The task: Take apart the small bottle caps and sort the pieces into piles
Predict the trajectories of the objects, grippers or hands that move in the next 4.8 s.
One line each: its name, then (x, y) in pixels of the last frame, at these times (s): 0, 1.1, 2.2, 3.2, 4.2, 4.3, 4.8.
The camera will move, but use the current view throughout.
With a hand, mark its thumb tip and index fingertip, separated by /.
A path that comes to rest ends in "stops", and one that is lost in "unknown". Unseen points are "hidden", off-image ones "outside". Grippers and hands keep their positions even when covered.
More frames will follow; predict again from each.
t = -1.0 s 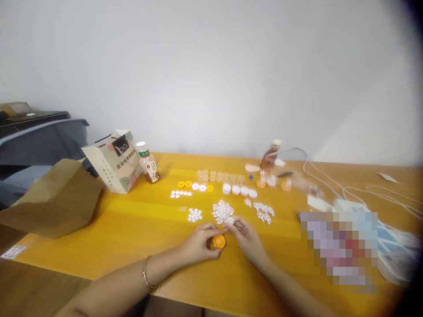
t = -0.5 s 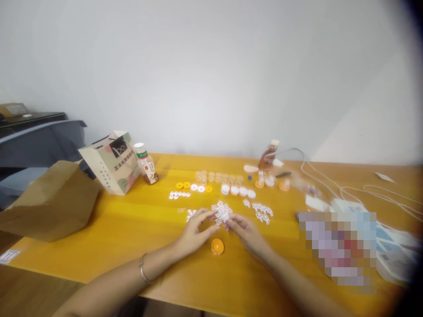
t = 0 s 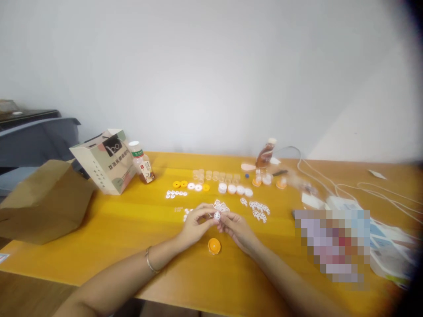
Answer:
left hand: (218, 220)/(220, 213) (215, 224)/(221, 216) (211, 218)/(214, 208) (213, 214)/(215, 213) (215, 214)/(215, 217) (215, 214)/(215, 217) (216, 220)/(217, 205)
right hand: (220, 216)/(217, 220) (221, 215)/(217, 219) (230, 203)/(233, 208) (220, 210)/(218, 211) (219, 213)/(216, 217) (217, 215)/(215, 214) (218, 214)/(218, 214)

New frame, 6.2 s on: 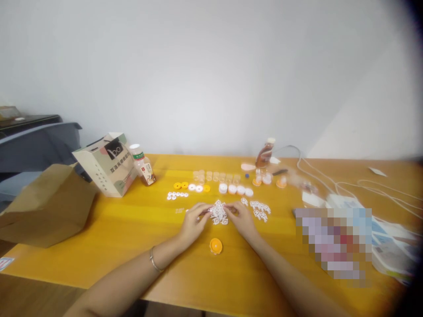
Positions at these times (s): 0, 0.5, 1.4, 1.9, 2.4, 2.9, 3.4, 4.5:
orange round cap: (215, 246) (215, 246) (216, 246) (216, 244) (242, 198) (251, 190) stops
left hand: (212, 213)/(215, 206) (215, 218)/(218, 211) (214, 256)/(216, 243) (215, 256)/(215, 242) (212, 253)/(215, 241) (212, 254)/(215, 241) (212, 253)/(216, 241) (218, 245)/(220, 246)
right hand: (224, 206)/(224, 207) (227, 212)/(226, 209) (263, 207)/(266, 209) (216, 256)/(219, 246) (242, 201)/(242, 195) (248, 191)/(250, 190) (239, 199)/(244, 193) (217, 255)/(220, 245)

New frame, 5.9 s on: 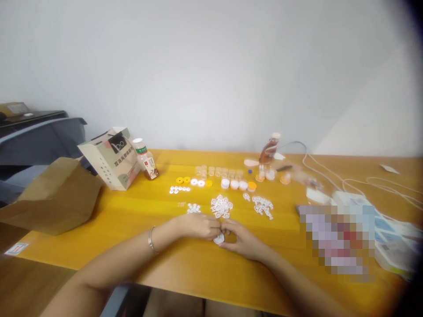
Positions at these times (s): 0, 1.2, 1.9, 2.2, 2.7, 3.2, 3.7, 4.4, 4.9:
left hand: (215, 235)/(216, 233) (192, 209)/(190, 211) (221, 238)/(222, 241) (221, 239)/(221, 240) (208, 220)/(210, 218) (194, 207)/(191, 208) (202, 214)/(200, 213) (215, 237)/(214, 235) (217, 238)/(214, 237)

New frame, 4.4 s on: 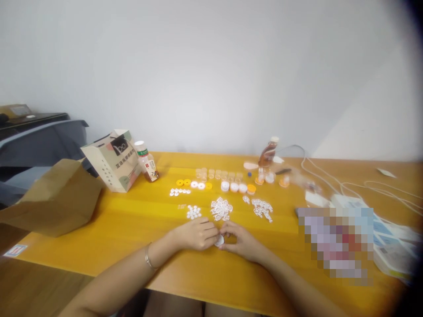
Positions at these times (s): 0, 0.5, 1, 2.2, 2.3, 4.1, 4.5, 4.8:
orange round cap: (260, 180) (260, 180) (260, 180) (260, 180) (260, 180) (262, 177) (229, 226) (220, 241)
white plastic disc: (219, 241) (220, 242) (217, 239) (221, 234) (216, 221) (201, 185) stops
small white washer: hidden hidden hidden (218, 242) (218, 242) (217, 248) (182, 191) (183, 191)
white plastic cap insert: hidden hidden hidden hidden hidden hidden (233, 222) (223, 238)
clear plastic cover: hidden hidden hidden hidden hidden hidden (233, 221) (223, 237)
left hand: (215, 239)/(214, 238) (217, 240)/(214, 239) (174, 202)/(173, 203) (215, 235)/(218, 235) (210, 224)/(213, 223) (219, 244)/(222, 250) (182, 193)/(185, 189) (181, 192)/(184, 188)
right hand: (219, 247)/(220, 240) (219, 247)/(220, 241) (220, 247)/(217, 238) (222, 240)/(219, 226) (223, 234)/(220, 217) (259, 176)/(262, 179) (230, 226)/(231, 226) (222, 243)/(224, 244)

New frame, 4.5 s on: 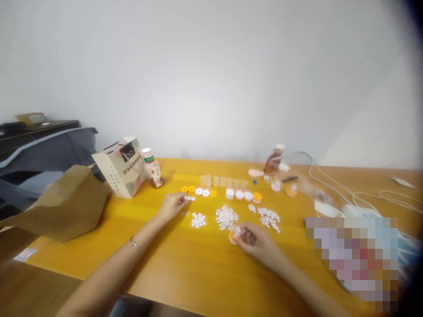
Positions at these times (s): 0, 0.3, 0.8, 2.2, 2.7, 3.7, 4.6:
orange round cap: (235, 237) (226, 252) stops
white plastic cap insert: (238, 232) (228, 248) (227, 246) (226, 247) (227, 249) (226, 247) (226, 246)
clear plastic cover: (238, 231) (228, 247) (228, 246) (226, 246) (227, 248) (216, 181) hidden
left hand: (186, 200)/(189, 196) (185, 199)/(188, 195) (205, 230)/(206, 218) (224, 259)/(225, 248) (225, 262)/(226, 250) (224, 260)/(227, 246) (228, 259)/(232, 249)
right hand: (235, 236)/(237, 236) (227, 254)/(229, 255) (225, 254)/(227, 251) (227, 255)/(224, 242) (227, 257)/(225, 249) (217, 185)/(215, 179) (227, 247)/(227, 249)

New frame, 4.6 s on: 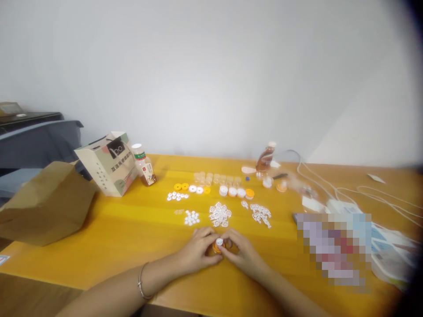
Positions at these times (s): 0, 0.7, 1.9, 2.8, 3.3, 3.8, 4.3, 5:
white plastic cap insert: (219, 242) (221, 243) (230, 217) (221, 223) (222, 223) (219, 223) (214, 218) (216, 219)
left hand: (222, 255)/(225, 245) (223, 254)/(221, 252) (220, 239)/(223, 223) (218, 228)/(224, 217) (217, 228)/(221, 225) (216, 228)/(220, 228) (212, 221)/(215, 220) (212, 222)/(214, 225)
right hand: (221, 244)/(221, 245) (223, 246)/(220, 248) (226, 221)/(229, 220) (224, 219)/(222, 220) (222, 223)/(216, 222) (225, 219)/(219, 220) (236, 207)/(236, 213) (229, 212)/(229, 215)

